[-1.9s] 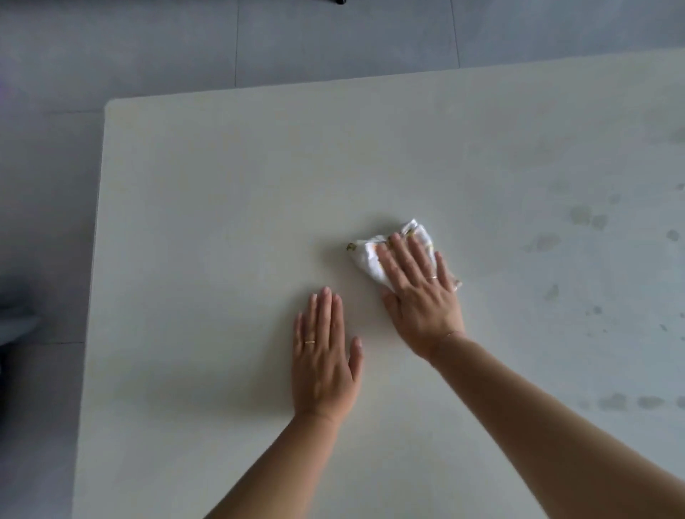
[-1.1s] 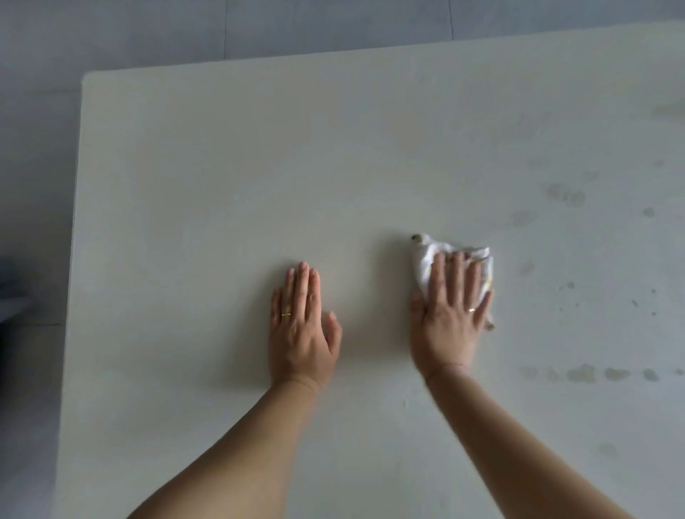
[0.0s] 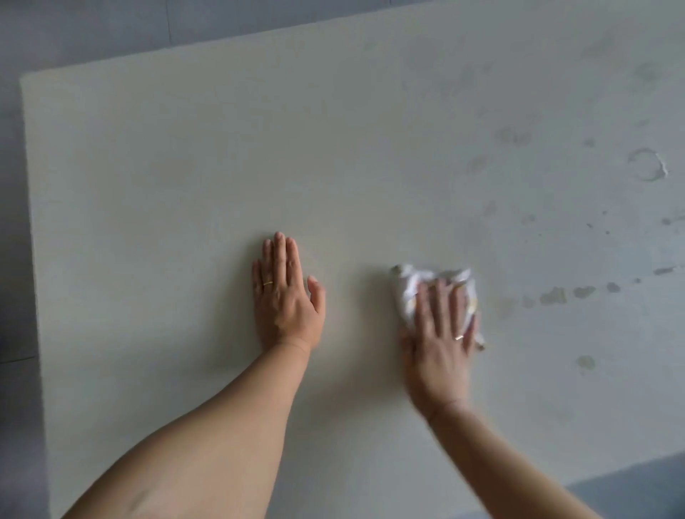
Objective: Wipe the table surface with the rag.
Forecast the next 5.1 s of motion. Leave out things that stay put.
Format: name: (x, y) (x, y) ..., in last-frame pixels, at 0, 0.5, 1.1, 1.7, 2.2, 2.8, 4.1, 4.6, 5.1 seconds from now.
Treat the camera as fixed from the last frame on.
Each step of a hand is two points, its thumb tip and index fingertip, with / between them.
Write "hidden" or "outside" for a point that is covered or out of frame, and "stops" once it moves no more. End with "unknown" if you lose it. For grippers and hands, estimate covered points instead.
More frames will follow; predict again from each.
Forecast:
white patterned rag: (437, 301) (469, 315) (443, 384) (427, 460) (505, 449) (500, 447) (591, 383) (536, 368) (584, 283)
left hand: (306, 278)/(287, 245) (311, 276)/(285, 242) (350, 409)/(331, 365) (349, 413)/(327, 368) (391, 390)/(364, 348) (437, 377)/(406, 337) (486, 312)/(446, 279) (468, 313)/(442, 284) (466, 315)/(442, 285)
right hand: (407, 331)/(423, 285) (438, 337)/(456, 294) (418, 421)/(423, 367) (414, 509)/(403, 447) (478, 488)/(484, 430) (480, 490)/(473, 436) (594, 423)/(576, 378) (537, 412)/(517, 362) (566, 297)/(566, 256)

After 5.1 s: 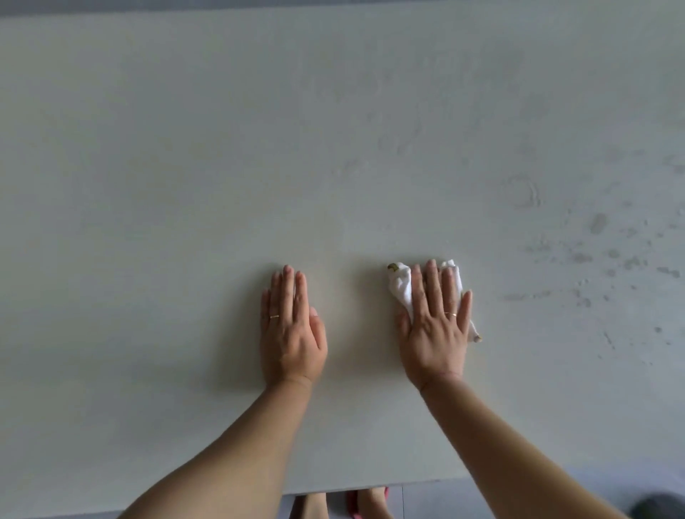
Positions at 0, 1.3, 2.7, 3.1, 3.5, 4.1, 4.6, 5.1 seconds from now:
white patterned rag: (428, 295) (346, 258) (374, 140) (406, 108) (347, 91) (380, 58) (330, 54) (268, 44)
left hand: (307, 307)/(296, 276) (295, 299)/(288, 272) (290, 196)/(268, 175) (287, 143)/(262, 124) (285, 144)/(262, 124) (285, 109)/(258, 81) stops
right hand: (405, 306)/(420, 267) (331, 287)/(324, 246) (344, 148)/(360, 111) (387, 112)/(402, 79) (332, 106)/(331, 74) (361, 65)/(369, 37) (319, 72)/(315, 38) (256, 59)/(245, 27)

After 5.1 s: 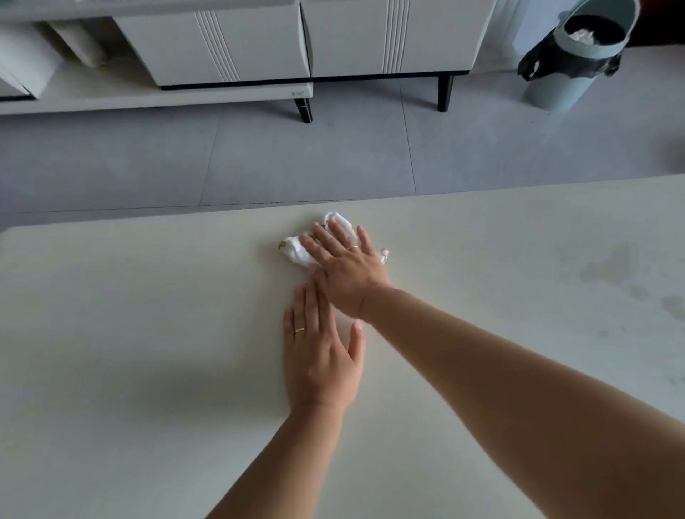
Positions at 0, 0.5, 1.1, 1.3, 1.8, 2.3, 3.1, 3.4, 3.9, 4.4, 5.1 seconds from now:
white patterned rag: (326, 244) (317, 222) (531, 204) (440, 227) (575, 237) (569, 293) (632, 374) (608, 413) (651, 466) outside outside
left hand: (350, 322)/(315, 288) (352, 324)/(317, 292) (352, 321)/(315, 290) (352, 322)/(318, 293) (468, 375)/(421, 351) (465, 391)/(423, 352) (466, 390)/(422, 349) (462, 389)/(420, 347) (479, 404)/(438, 362) outside outside
right hand: (313, 262)/(303, 229) (298, 242)/(291, 208) (502, 204)/(514, 181) (419, 248)/(420, 208) (548, 245)/(558, 214) (553, 314)/(552, 273) (591, 384)/(612, 340) (591, 445)/(581, 392) (629, 504)/(619, 442) outside outside

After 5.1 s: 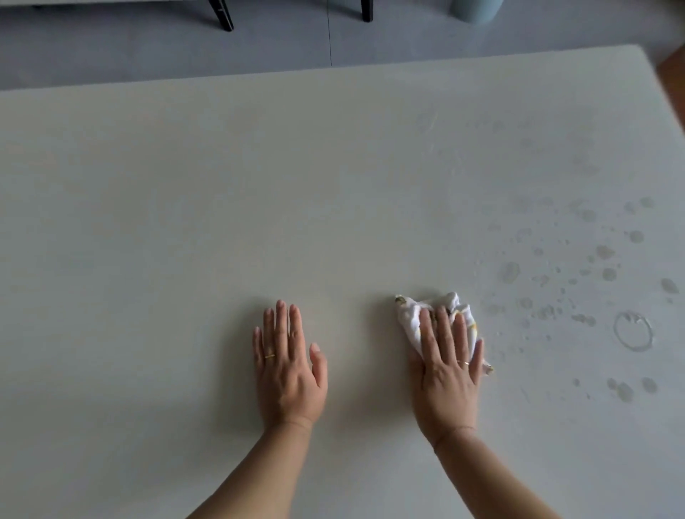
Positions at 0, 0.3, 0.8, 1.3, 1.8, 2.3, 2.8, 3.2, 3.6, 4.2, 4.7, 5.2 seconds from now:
white patterned rag: (440, 329) (374, 380) (379, 422) (400, 480) (422, 499) (501, 499) (521, 505) (521, 487) (519, 484) (534, 464) (510, 483) (507, 431)
left hand: (309, 343)/(290, 309) (307, 342)/(288, 309) (312, 361)/(290, 326) (333, 435)/(319, 394) (338, 435)/(318, 392) (461, 475)/(418, 411) (512, 480)/(506, 475) (503, 471)/(499, 471) (493, 464)/(471, 444) (441, 388)/(413, 343) (431, 377)/(402, 335) (428, 378)/(402, 336)
right hand: (419, 351)/(430, 310) (363, 417)/(353, 372) (365, 461)/(356, 413) outside/(369, 471) outside/(394, 484) (535, 495)/(480, 459) outside/(507, 484) (547, 491)/(540, 486) (553, 481)/(560, 481) (493, 485)/(495, 430) outside/(464, 460) (473, 458)/(460, 410)

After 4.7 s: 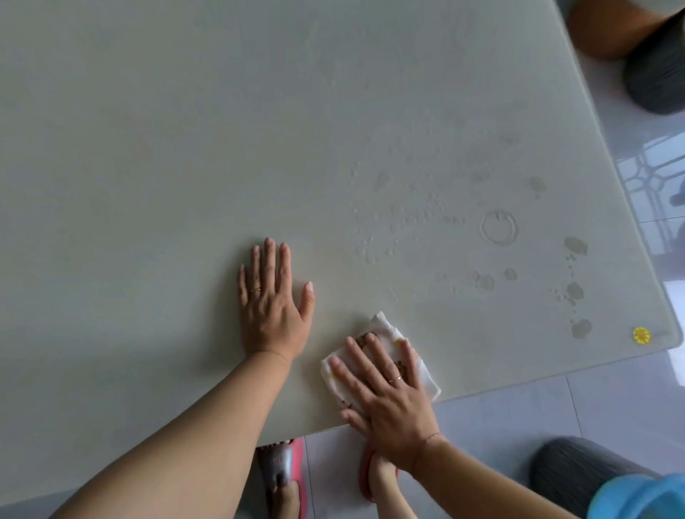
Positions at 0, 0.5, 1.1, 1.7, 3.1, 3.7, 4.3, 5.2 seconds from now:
white patterned rag: (379, 369) (375, 324) (386, 253) (391, 205) (367, 140) (370, 90) (368, 64) (337, 24)
left hand: (305, 283)/(280, 248) (302, 284)/(280, 249) (298, 285)/(281, 249) (300, 287)/(281, 250) (284, 132)/(258, 99) (285, 128)/(259, 100) (282, 130)/(258, 102) (285, 123)/(263, 107)
right hand: (342, 405)/(338, 354) (344, 351)/(333, 310) (359, 279)/(348, 244) (358, 215)/(364, 178) (343, 164)/(335, 135) (343, 104)/(340, 76) (335, 64)/(345, 35) (315, 46)/(307, 11)

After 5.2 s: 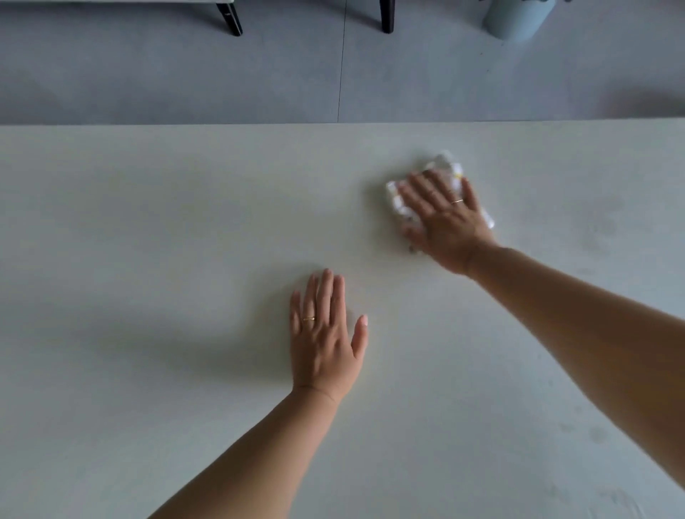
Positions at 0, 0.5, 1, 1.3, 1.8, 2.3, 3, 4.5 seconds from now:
white patterned rag: (438, 201) (415, 183) (372, 155) (490, 143) (540, 146) (570, 169) (562, 247) (611, 398)
left hand: (358, 315)/(336, 281) (372, 249)/(341, 219) (370, 250)/(341, 222) (370, 249)/(341, 221) (370, 249)/(342, 221) (370, 248)/(341, 220) (369, 251)/(350, 214) (437, 387)/(408, 340)
right hand: (407, 219)/(405, 180) (388, 199)/(381, 167) (345, 171)/(338, 140) (458, 130)/(477, 105) (508, 138)/(528, 110) (534, 166)/(552, 135) (521, 238)/(550, 204) (568, 401)/(582, 352)

